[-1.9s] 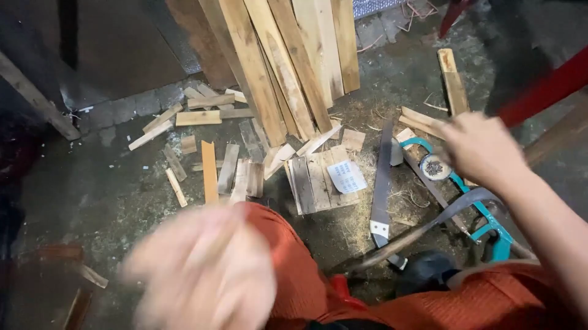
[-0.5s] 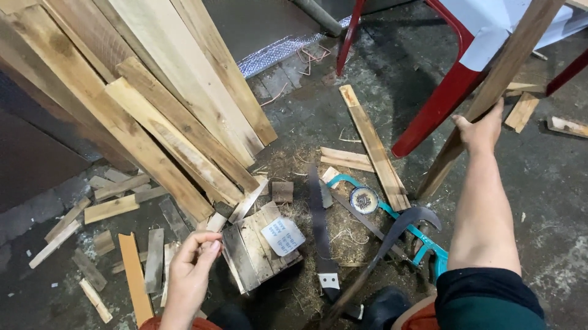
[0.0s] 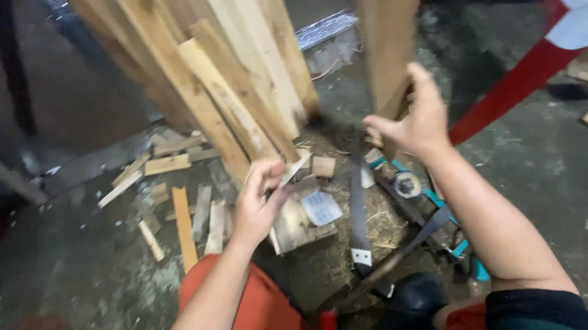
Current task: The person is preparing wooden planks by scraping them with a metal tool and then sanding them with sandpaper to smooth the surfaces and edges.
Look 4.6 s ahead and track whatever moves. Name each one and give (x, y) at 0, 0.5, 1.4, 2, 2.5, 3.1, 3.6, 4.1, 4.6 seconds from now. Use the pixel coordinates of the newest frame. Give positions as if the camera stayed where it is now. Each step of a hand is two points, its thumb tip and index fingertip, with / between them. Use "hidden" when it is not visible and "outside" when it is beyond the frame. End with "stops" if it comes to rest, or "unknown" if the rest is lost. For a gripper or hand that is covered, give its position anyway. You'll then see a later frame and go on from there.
long brown wooden plank: (388, 55) (81, 205) (115, 205) (70, 250) (88, 186) (66, 228) (76, 226) (64, 230) (58, 241)
piece of sandpaper with white printed back: (321, 208) (321, 208) (321, 208) (321, 208) (321, 208) (318, 207) (288, 171) (220, 190) (220, 182)
left hand: (288, 191)/(279, 166) (200, 166)/(208, 157) (227, 174)/(214, 157) (238, 173)/(224, 171) (188, 158)/(178, 143) (86, 221)/(81, 160) (85, 193)/(92, 155) (112, 187)/(123, 152) (152, 183)/(156, 148)
right hand: (373, 119)/(409, 64) (256, 204)/(267, 158) (261, 186)/(269, 188) (268, 194)/(275, 188) (316, 240)/(320, 211) (325, 219)/(331, 203) (307, 187)/(305, 172) (236, 225)/(232, 196) (230, 206)/(214, 187)

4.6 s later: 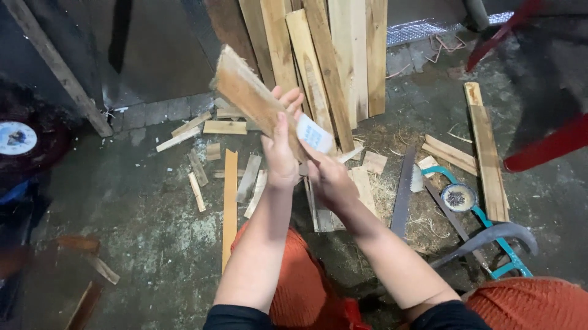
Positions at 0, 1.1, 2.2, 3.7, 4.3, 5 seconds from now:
long brown wooden plank: (268, 115) (267, 118) (291, 118) (220, 125) (290, 117) (308, 104)
piece of sandpaper with white printed back: (314, 136) (336, 156) (362, 170) (397, 157) (370, 162) (363, 183)
left hand: (279, 113)/(276, 88) (283, 109)/(268, 90) (311, 116)/(301, 98) (180, 113)/(198, 90) (305, 117)/(313, 92) (316, 110)/(307, 101)
right hand: (311, 163)/(301, 142) (328, 176)/(329, 179) (353, 182)/(352, 180) (374, 164)/(378, 160) (360, 168)/(359, 166) (356, 187)/(355, 186)

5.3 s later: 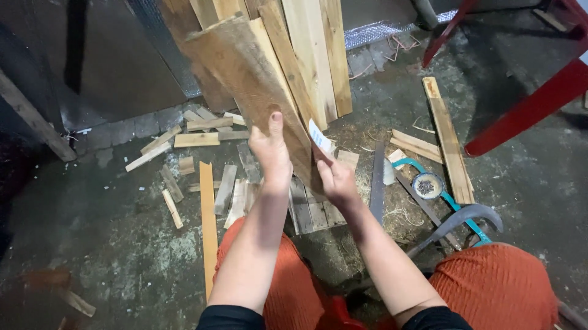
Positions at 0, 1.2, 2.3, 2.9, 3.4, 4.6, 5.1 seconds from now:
long brown wooden plank: (268, 105) (245, 118) (272, 96) (233, 96) (192, 109) (193, 100) (202, 102)
piece of sandpaper with white printed back: (321, 141) (309, 169) (325, 162) (326, 147) (328, 153) (344, 162) (350, 171)
left hand: (277, 114)/(268, 112) (225, 127)/(254, 119) (295, 121)/(312, 116) (254, 122)/(292, 108) (215, 125)/(252, 103) (221, 111)/(222, 113) (219, 112)/(222, 113)
right hand: (319, 165)/(314, 159) (311, 184)/(308, 183) (318, 178)/(316, 173) (313, 162)/(313, 160) (319, 171)/(315, 158) (339, 175)/(338, 174) (347, 177)/(346, 175)

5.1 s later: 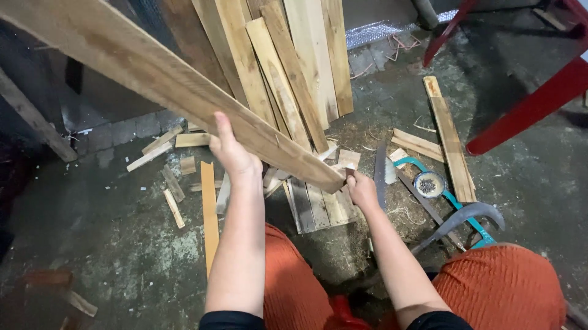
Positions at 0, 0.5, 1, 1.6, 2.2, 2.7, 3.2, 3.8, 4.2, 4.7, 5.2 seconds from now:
long brown wooden plank: (202, 103) (239, 92) (200, 118) (254, 116) (315, 113) (316, 112) (319, 100) (229, 99) (225, 107) (214, 101) (225, 93)
piece of sandpaper with white printed back: (350, 171) (318, 162) (354, 168) (331, 170) (345, 179) (348, 158) (346, 151) (341, 153) (361, 168) (333, 203) (334, 209)
left hand: (219, 112)/(223, 114) (263, 113)/(280, 106) (220, 118)/(224, 105) (305, 125)/(263, 135) (341, 156)/(323, 139) (336, 150)/(329, 145) (340, 140)/(347, 134) (265, 116)/(280, 104) (257, 115)/(271, 104) (245, 111)/(263, 100) (263, 115)/(294, 106)
right hand: (347, 177)/(346, 176) (309, 178)/(306, 166) (344, 175)/(344, 170) (323, 182)/(325, 185) (343, 183)/(345, 187) (348, 166)/(344, 162) (340, 163)/(338, 171) (326, 166)/(328, 158) (352, 179)/(351, 168) (334, 195)/(341, 183) (337, 164)/(338, 156)

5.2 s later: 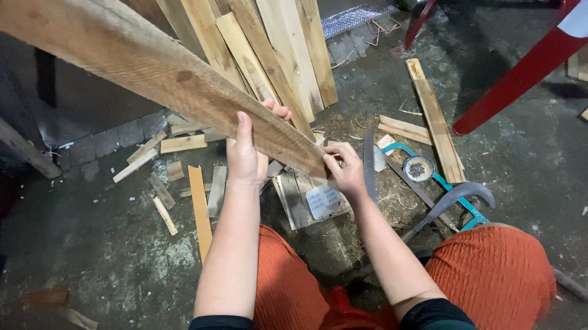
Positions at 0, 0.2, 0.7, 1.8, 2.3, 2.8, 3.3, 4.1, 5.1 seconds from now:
long brown wooden plank: (200, 93) (197, 91) (187, 95) (178, 97) (182, 90) (188, 99) (198, 109) (202, 113) (216, 104)
piece of sandpaper with white printed back: (322, 201) (322, 201) (322, 201) (322, 201) (326, 197) (325, 201) (327, 198) (332, 189) (318, 145)
left hand: (238, 113)/(271, 100) (232, 111)/(267, 100) (219, 110)/(255, 97) (202, 109)/(227, 98) (213, 108)/(229, 104) (216, 111)/(231, 108) (215, 111)/(230, 108) (218, 115)/(231, 111) (240, 112)/(261, 103)
right hand: (324, 156)/(324, 148) (326, 155)/(327, 151) (345, 147)/(344, 148) (341, 161)/(341, 167) (330, 216)/(327, 201) (333, 214)/(329, 202) (332, 211)/(332, 212) (334, 196)/(337, 193) (310, 168)/(303, 151)

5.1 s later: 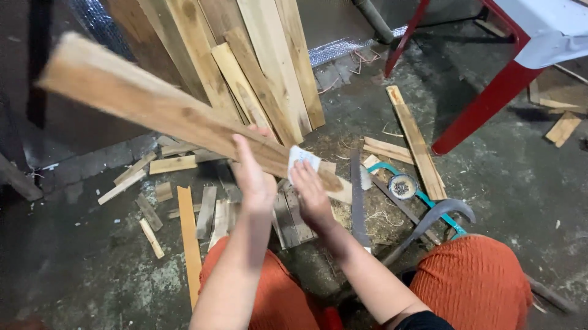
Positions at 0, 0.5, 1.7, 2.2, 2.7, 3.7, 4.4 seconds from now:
long brown wooden plank: (207, 126) (192, 130) (241, 110) (281, 126) (298, 134) (289, 147) (230, 129)
piece of sandpaper with white printed back: (303, 163) (288, 166) (296, 168) (317, 178) (318, 185) (336, 173) (310, 180)
left hand: (229, 134)/(250, 125) (223, 130)/(240, 130) (274, 137)/(280, 140) (296, 158)/(294, 157) (311, 164)/(297, 143) (287, 146)/(278, 120) (246, 132)/(250, 125)
right hand: (297, 186)/(291, 169) (292, 186)/(283, 171) (291, 194)/(290, 176) (311, 182)/(304, 176) (303, 191)/(301, 181) (352, 153)/(349, 152) (312, 174)/(310, 177)

